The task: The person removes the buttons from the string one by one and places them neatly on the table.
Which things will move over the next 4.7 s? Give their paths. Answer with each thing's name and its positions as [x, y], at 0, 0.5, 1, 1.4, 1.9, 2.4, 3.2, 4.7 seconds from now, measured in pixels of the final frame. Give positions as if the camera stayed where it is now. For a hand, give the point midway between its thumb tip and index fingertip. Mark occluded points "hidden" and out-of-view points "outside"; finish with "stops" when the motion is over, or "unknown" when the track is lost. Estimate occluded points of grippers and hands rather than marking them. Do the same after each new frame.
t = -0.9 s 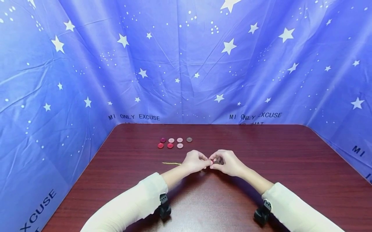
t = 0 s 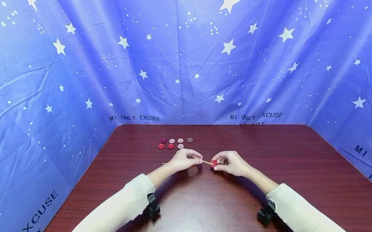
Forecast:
yellow string: [206, 162] [203, 161] [199, 162] [197, 161] [195, 160] [195, 160] stops
pink button: [201, 161] [197, 160] [192, 161] [190, 159] [187, 159] [183, 158] [175, 157] [165, 157]
left hand: [205, 161] [200, 161] [196, 160] [194, 159] [190, 157] [186, 157] [177, 156] [168, 156]

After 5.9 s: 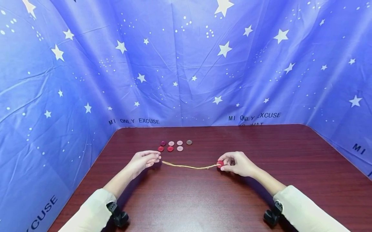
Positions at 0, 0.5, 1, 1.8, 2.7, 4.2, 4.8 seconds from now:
pink button: [159, 158] [159, 158] [168, 153] [186, 144] [188, 147] stops
left hand: [161, 155] [161, 157] [169, 152] [188, 144] [190, 147] [188, 147] [197, 154]

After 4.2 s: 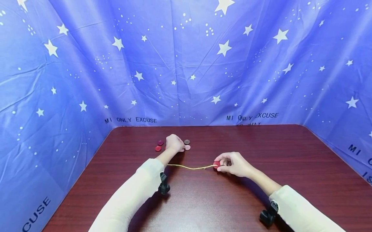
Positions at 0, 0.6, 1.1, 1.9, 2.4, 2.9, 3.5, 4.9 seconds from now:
yellow string: [189, 168] [189, 168] [169, 165] [171, 165] [171, 166] [194, 169] [191, 171] [190, 172]
red button: [216, 165] [215, 164] [212, 164] [211, 164] [211, 163] [205, 160] [199, 159] [198, 159]
left hand: [186, 147] [195, 154] [209, 164] [215, 165] [215, 163] [208, 160] [203, 160] [201, 160]

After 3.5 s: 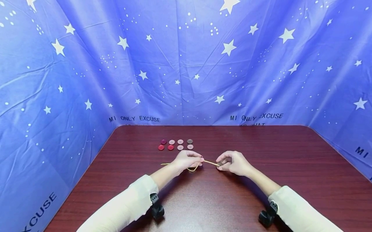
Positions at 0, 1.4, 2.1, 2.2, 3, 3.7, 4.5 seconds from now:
yellow string: [194, 170] [193, 171] [192, 171] [192, 171] [191, 170] [203, 162] [200, 162]
red button: [202, 159] [201, 159] [199, 159] [199, 159] [198, 159] [196, 158] [193, 158]
left hand: [206, 160] [204, 160] [203, 160] [203, 160] [202, 160] [199, 160] [196, 159]

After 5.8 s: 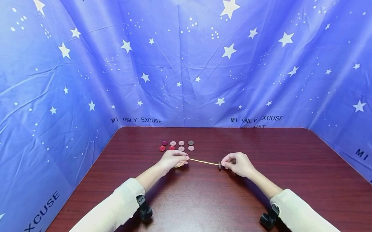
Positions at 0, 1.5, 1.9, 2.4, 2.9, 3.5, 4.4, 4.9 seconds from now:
red button: [188, 157] [175, 155] [171, 155] [165, 154] [162, 153] stops
left hand: [191, 158] [177, 156] [173, 155] [167, 155] [164, 154] [162, 155] stops

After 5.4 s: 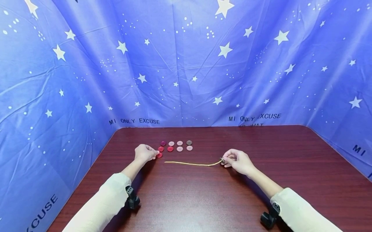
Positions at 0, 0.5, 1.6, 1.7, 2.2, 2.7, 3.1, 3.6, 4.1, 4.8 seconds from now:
yellow string: [194, 165] [194, 165] [210, 167] [212, 167] [179, 163] [179, 162] [212, 159] [210, 159] [207, 159] [205, 159]
brown button: [223, 161] [221, 160] [217, 161] [217, 161] [215, 161] [212, 160] [209, 160] [205, 158] [202, 158] [199, 158]
left hand: [159, 154] [176, 155] [210, 162] [212, 163] [217, 164] [217, 162] [213, 161] [209, 159] [206, 160] [204, 159]
right hand: [227, 160] [226, 160] [221, 160] [221, 161] [219, 161] [218, 160] [221, 160] stops

